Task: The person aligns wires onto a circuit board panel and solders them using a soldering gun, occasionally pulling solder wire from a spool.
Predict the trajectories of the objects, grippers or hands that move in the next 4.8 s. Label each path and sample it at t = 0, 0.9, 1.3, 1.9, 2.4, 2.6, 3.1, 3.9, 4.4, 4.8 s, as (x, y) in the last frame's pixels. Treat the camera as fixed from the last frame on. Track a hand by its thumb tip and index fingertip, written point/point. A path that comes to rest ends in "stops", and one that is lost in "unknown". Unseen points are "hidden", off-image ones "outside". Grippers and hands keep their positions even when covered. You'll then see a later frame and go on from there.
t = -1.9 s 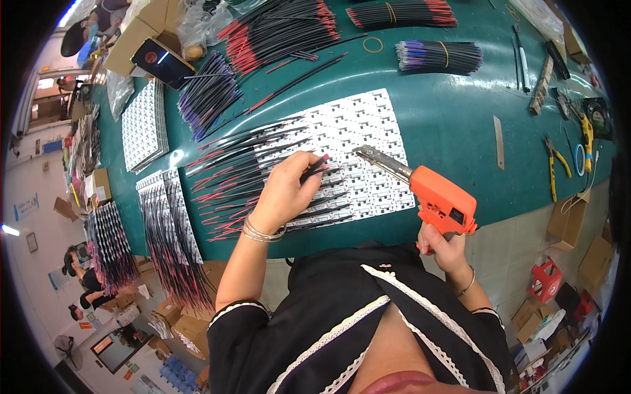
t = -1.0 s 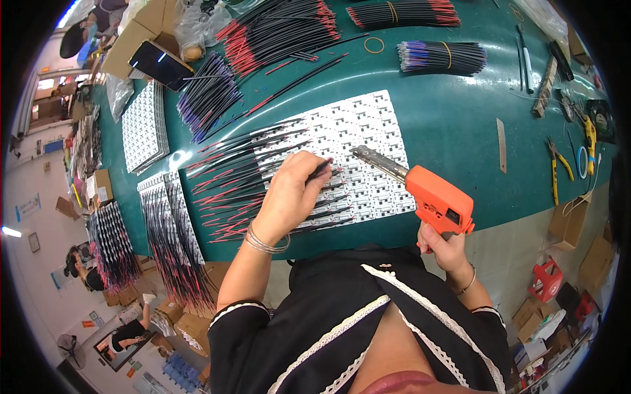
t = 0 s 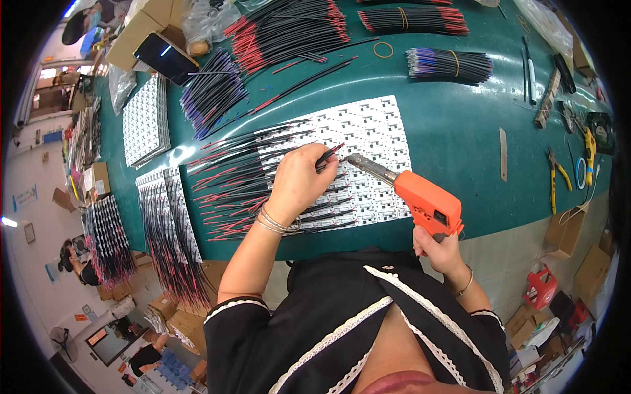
orange soldering gun: (423, 199) (424, 201) (442, 193) (427, 202) (434, 199) (443, 193) (433, 185) (428, 187) (420, 186) (427, 188)
small bunch of black and red wires: (325, 158) (329, 157) (329, 155) (328, 153) (332, 155) (331, 155) (311, 145) (320, 148) stops
left hand: (333, 162)/(327, 159) (334, 162)/(328, 158) (333, 161)/(327, 158) (334, 163)/(327, 158) (334, 163)/(326, 160) (334, 162)/(327, 161) (320, 149)/(316, 141) (328, 151)/(324, 146) stops
right hand: (417, 226)/(415, 223) (418, 228)/(416, 223) (430, 225)/(425, 206) (419, 232)/(417, 225) (422, 232)/(420, 218) (430, 223)/(424, 205) (425, 214)/(425, 222) (418, 219)/(416, 210) (414, 214)/(413, 215) (419, 217)/(418, 218)

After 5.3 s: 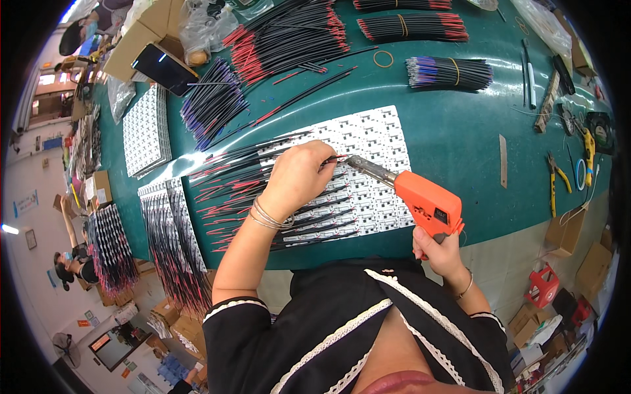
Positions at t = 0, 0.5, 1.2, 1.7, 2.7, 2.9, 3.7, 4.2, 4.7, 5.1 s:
orange soldering gun: (423, 199) (445, 193) (441, 197) (456, 173) (426, 182) (423, 183) (426, 185) (435, 184) (439, 171) (429, 166)
small bunch of black and red wires: (329, 160) (326, 158) (326, 156) (320, 148) (318, 152) (318, 152) (322, 149) (330, 150) (314, 135) (312, 140)
left hand: (333, 165)/(331, 157) (333, 162)/(330, 159) (334, 161)/(330, 156) (327, 156)/(325, 146) (329, 151)/(324, 146) (330, 151)/(325, 146) (328, 152)/(326, 147) (331, 154)/(327, 148) (315, 142)/(313, 134) (322, 140)/(317, 134)
right hand: (415, 231)/(414, 217) (434, 227)/(428, 211) (428, 229)/(424, 224) (441, 216)/(433, 180) (418, 216)/(417, 218) (415, 216)/(415, 217) (418, 218)/(414, 214) (422, 219)/(416, 206) (426, 208)/(419, 189) (419, 201)/(413, 191)

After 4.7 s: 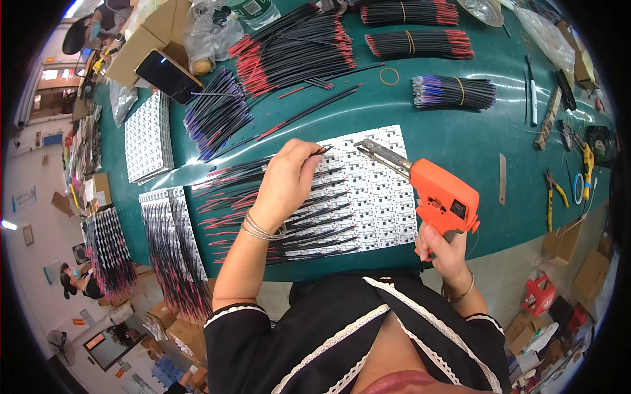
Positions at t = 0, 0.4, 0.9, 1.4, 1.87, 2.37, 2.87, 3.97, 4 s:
orange soldering gun: (441, 191) (430, 186) (426, 188) (420, 188) (427, 188) (423, 191) (441, 179) (450, 172) (449, 169)
left hand: (319, 158)/(318, 150) (327, 156)/(321, 150) (331, 157)/(326, 153) stops
right hand: (426, 227)/(420, 208) (420, 219)/(414, 209) (418, 222)/(411, 209) (414, 220)/(412, 220) (418, 221)/(412, 209) (415, 223)/(414, 219) (428, 216)/(421, 196) (433, 213)/(426, 190) (432, 209)/(426, 184)

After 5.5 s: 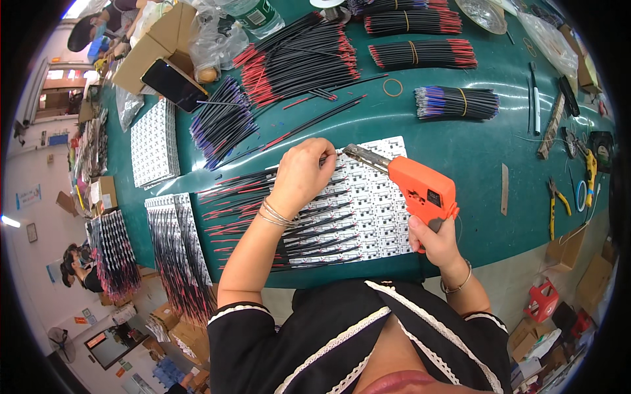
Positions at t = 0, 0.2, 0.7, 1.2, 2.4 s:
orange soldering gun: (418, 185) (417, 185) (426, 185) (421, 189) (453, 199)
left hand: (331, 156)/(329, 153) (332, 156)/(330, 153) (330, 153)/(328, 152) (332, 156)/(330, 154) (310, 54)/(316, 39)
right hand: (412, 216)/(410, 212) (410, 219)/(410, 216) (416, 218)/(414, 212) (413, 222)/(413, 217) (431, 228)/(429, 205)

